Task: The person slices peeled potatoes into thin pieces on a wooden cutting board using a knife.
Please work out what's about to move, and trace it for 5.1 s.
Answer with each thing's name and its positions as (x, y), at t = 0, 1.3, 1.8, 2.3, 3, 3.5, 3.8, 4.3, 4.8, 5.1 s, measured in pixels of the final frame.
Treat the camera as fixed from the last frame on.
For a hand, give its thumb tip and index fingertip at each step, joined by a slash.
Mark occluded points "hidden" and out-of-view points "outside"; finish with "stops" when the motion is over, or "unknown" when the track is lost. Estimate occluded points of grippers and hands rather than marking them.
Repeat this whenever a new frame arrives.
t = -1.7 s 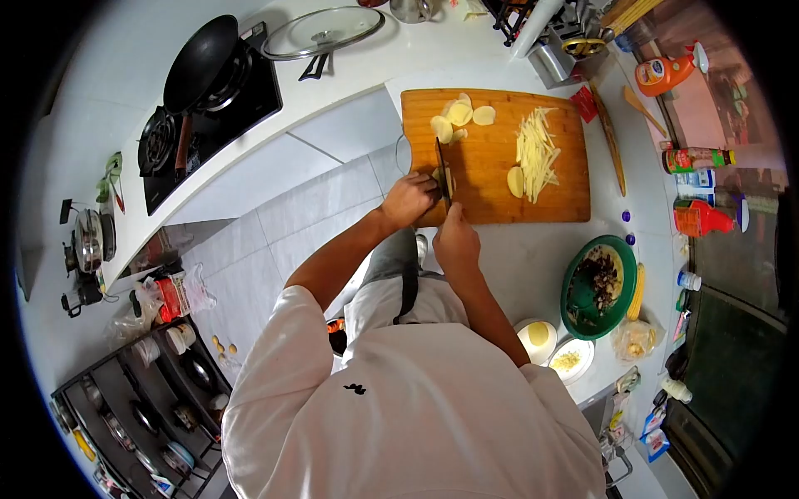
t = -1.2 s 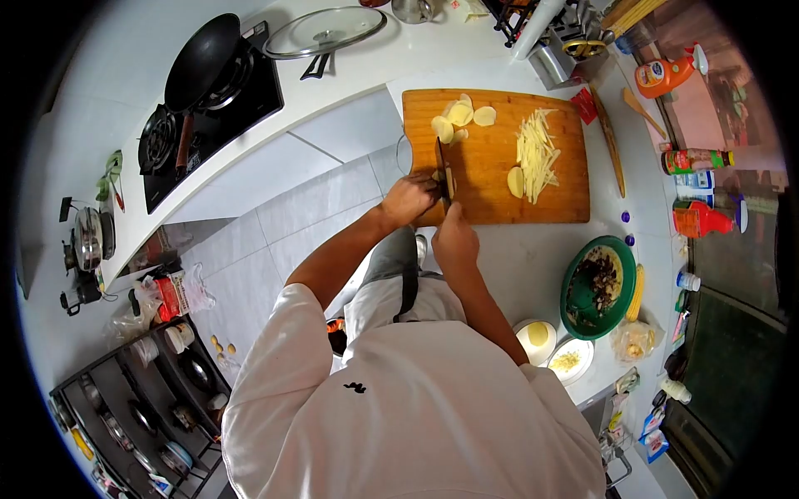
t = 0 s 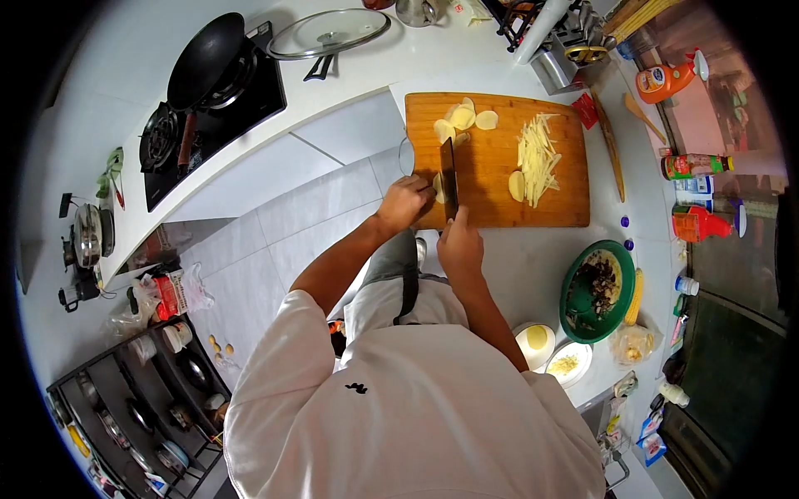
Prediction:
cleaver with dark blade: (449, 177) (485, 165) (494, 174) (526, 196) (535, 211) (531, 208) (527, 207) (532, 209) (543, 214) (547, 218)
small batch of cut potato: (439, 186) hidden (505, 167) (503, 168) (494, 173) (502, 176) (506, 178) (507, 181) (505, 174) (505, 174)
left hand: (428, 202)/(430, 197) (429, 197)/(426, 191) (446, 198)/(445, 189) (499, 184)/(500, 146) (474, 168)/(474, 155) (493, 175)/(491, 146) (492, 169)/(495, 150) (495, 170)/(498, 159) (474, 191)/(469, 181) (514, 189)/(510, 170)
right hand: (450, 222)/(459, 209) (494, 202)/(499, 190) (500, 211)/(508, 197) (519, 229)/(524, 222) (527, 243)/(534, 233) (526, 238)/(528, 233) (522, 239)/(524, 233) (526, 240)/(528, 234) (531, 244)/(532, 238) (535, 246)/(536, 241)

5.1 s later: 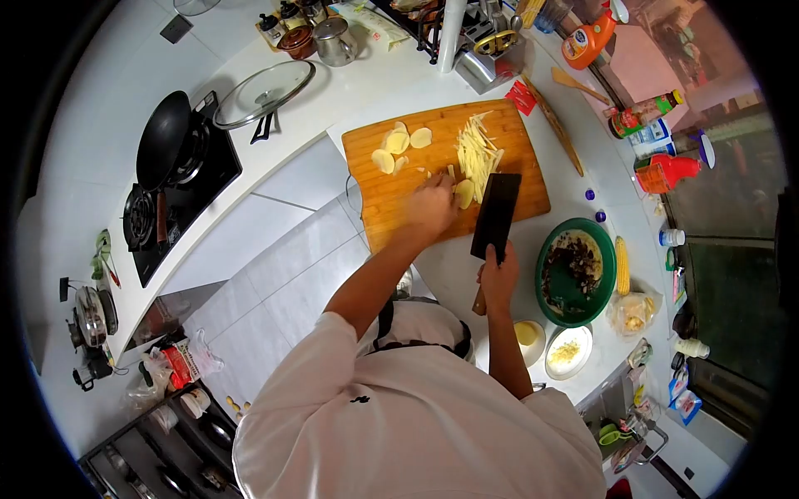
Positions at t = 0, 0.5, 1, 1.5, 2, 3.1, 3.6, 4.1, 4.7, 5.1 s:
cleaver with dark blade: (496, 216) (516, 218) (417, 215) (481, 184) (491, 197) (438, 126) (404, 166) (421, 201) (426, 210) (428, 219)
thick oval potato piece: (464, 193) (423, 205) (379, 218) (413, 216) (448, 191) (444, 211) stops
bunch of thin potato slices: (395, 146) (395, 146) (395, 146) (395, 146) (395, 146) (395, 157) (392, 177) (392, 192) stops
left hand: (457, 197)/(449, 180) (471, 207)/(469, 187) (379, 214)/(375, 206) (411, 215)/(407, 202) (441, 184)/(433, 170) (401, 169)/(385, 143) (388, 189)/(380, 165) (381, 198)/(376, 190) (391, 213)/(390, 195) (390, 199)/(379, 195)
right hand: (490, 246)/(491, 241) (507, 246)/(507, 244) (440, 238)/(441, 229) (490, 209)/(497, 203) (493, 224)/(492, 221) (454, 153)/(458, 141) (430, 203)/(429, 187) (435, 237)/(439, 221) (433, 247)/(437, 238) (440, 253)/(442, 243)

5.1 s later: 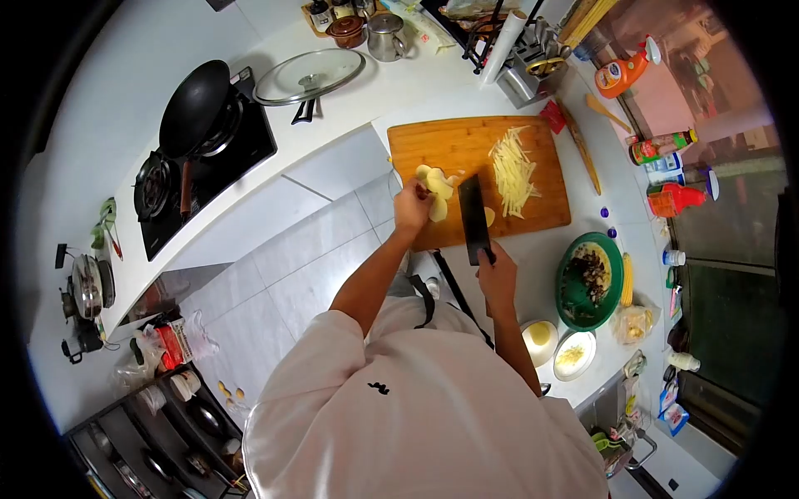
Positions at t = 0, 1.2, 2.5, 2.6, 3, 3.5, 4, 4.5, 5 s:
cleaver with dark blade: (473, 218) (481, 226) (483, 228) (481, 228) (473, 221) (461, 227) (454, 230) (457, 222) (436, 212)
left hand: (433, 196)/(423, 191) (439, 217)/(426, 200) (423, 207)/(418, 202) (429, 213)/(422, 206) (438, 213)/(426, 207) (435, 216)/(422, 204) (437, 224)/(424, 208) (438, 223)/(428, 207) (431, 224)/(429, 215)
right hand: (482, 251)/(483, 242) (491, 255)/(491, 246) (493, 256)/(491, 247) (493, 256)/(491, 248) (484, 251)/(483, 242) (472, 261)/(472, 247) (460, 268)/(463, 252) (461, 259)/(464, 243) (448, 255)/(451, 232)

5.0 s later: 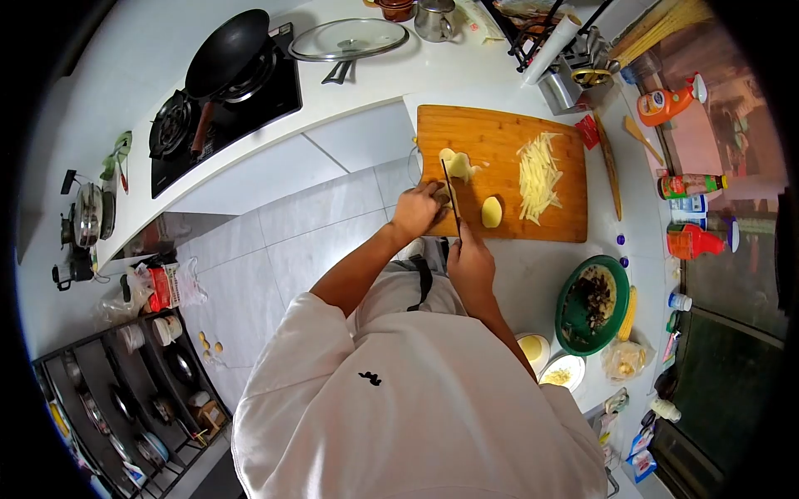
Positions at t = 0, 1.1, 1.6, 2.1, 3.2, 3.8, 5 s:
left hand: (445, 209)/(444, 200) (449, 210)/(446, 203) (448, 211)/(448, 200) (449, 211)/(445, 202) (443, 211)/(442, 203) (435, 212)/(434, 206) (427, 209)/(431, 203)
right hand: (456, 244)/(463, 221) (461, 256)/(470, 231) (460, 261)/(472, 231) (464, 249)/(474, 227) (457, 240)/(468, 218) (454, 249)/(463, 222) (449, 242)/(458, 221)

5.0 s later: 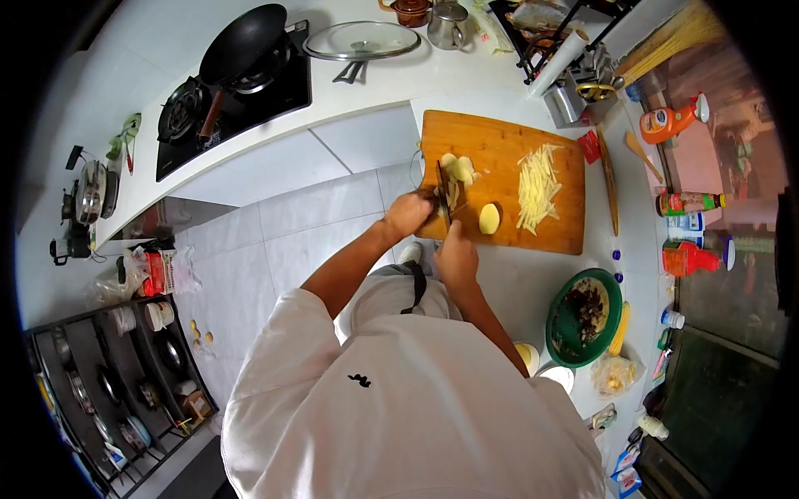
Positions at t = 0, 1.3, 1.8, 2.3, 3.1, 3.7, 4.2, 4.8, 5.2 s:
cleaver with dark blade: (443, 196) (440, 195) (481, 205) (515, 212) (509, 201) (501, 204) (495, 203) (493, 205) (488, 204)
small stack of potato slices: (448, 193) (449, 194) (452, 197) (490, 187) hidden hidden hidden hidden hidden
left hand: (425, 211)/(430, 205) (423, 210)/(425, 207) (443, 211)/(442, 206) (482, 197)/(480, 193) (488, 180)/(495, 156) (454, 170)/(447, 161) (453, 149)/(448, 148) (457, 152)/(451, 150) (444, 159)/(439, 158)
right hand: (445, 245)/(455, 225) (442, 245)/(452, 227) (477, 236)/(488, 226) (509, 242)/(516, 235) (501, 233)/(509, 225) (495, 234)/(501, 229) (488, 235)/(495, 229) stops

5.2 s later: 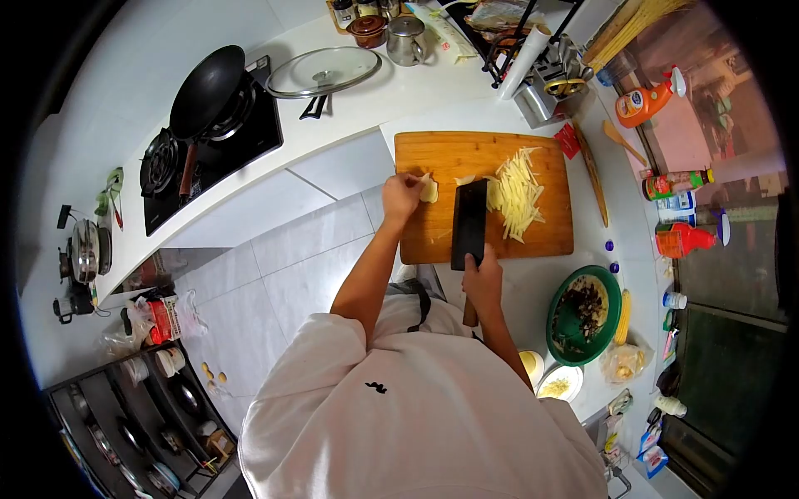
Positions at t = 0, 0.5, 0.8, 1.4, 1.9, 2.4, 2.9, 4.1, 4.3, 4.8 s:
cleaver with dark blade: (469, 223) (480, 228) (494, 231) (478, 220) (439, 188) (446, 199) (435, 194) (424, 193) stops
left hand: (420, 182)/(415, 181) (453, 185)/(445, 178) (473, 184)/(465, 172) (424, 186)/(420, 184) (420, 187)/(417, 177) (426, 207)/(424, 190) (424, 217)/(420, 200) (418, 215)/(419, 208) stops
right hand: (470, 254)/(474, 249) (476, 259)/(481, 252) (490, 263)/(496, 253) (477, 252)/(484, 242) (448, 226)/(452, 209) (451, 237)/(458, 221) (442, 232)/(447, 214) (438, 242)/(442, 219) stops

